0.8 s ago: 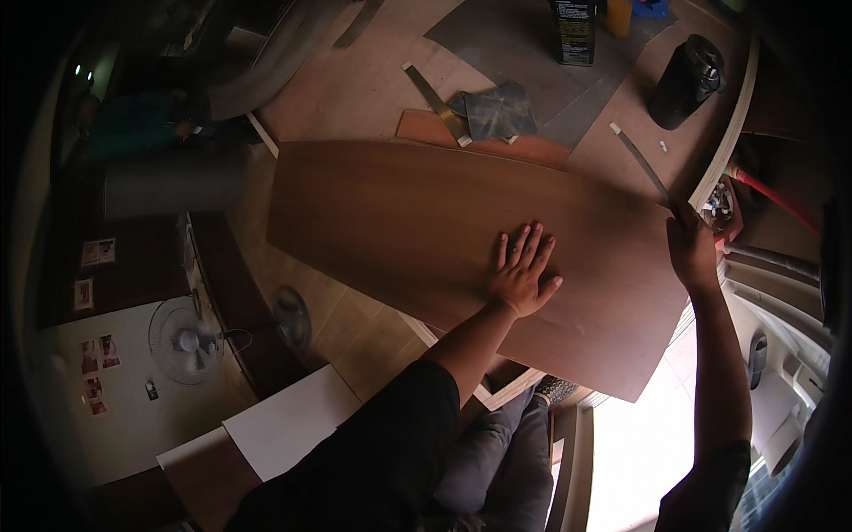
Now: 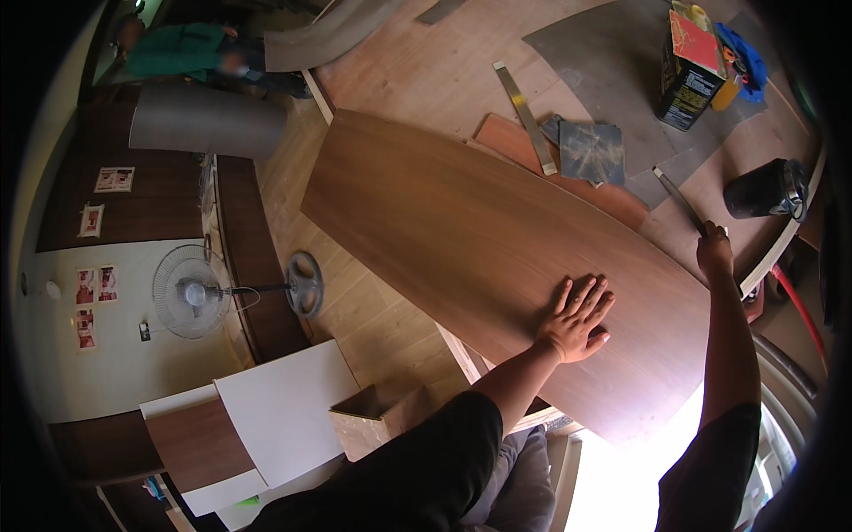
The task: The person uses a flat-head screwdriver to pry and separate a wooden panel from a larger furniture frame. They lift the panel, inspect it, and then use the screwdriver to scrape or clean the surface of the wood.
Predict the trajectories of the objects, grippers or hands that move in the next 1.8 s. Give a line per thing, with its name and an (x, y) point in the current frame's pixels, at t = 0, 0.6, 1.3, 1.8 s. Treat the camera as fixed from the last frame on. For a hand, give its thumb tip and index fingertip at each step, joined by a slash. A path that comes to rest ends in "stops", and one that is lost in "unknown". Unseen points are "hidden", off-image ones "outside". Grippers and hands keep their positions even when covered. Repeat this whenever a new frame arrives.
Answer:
long flat metal tool with black handle: (687, 209) (706, 241) stops
left hand: (606, 335)/(609, 293) (608, 331)/(606, 289) (560, 477)/(537, 475) (418, 448)/(405, 446)
right hand: (704, 240)/(707, 223) (674, 440)/(661, 457) (605, 503)/(601, 496) (663, 521)/(660, 522)

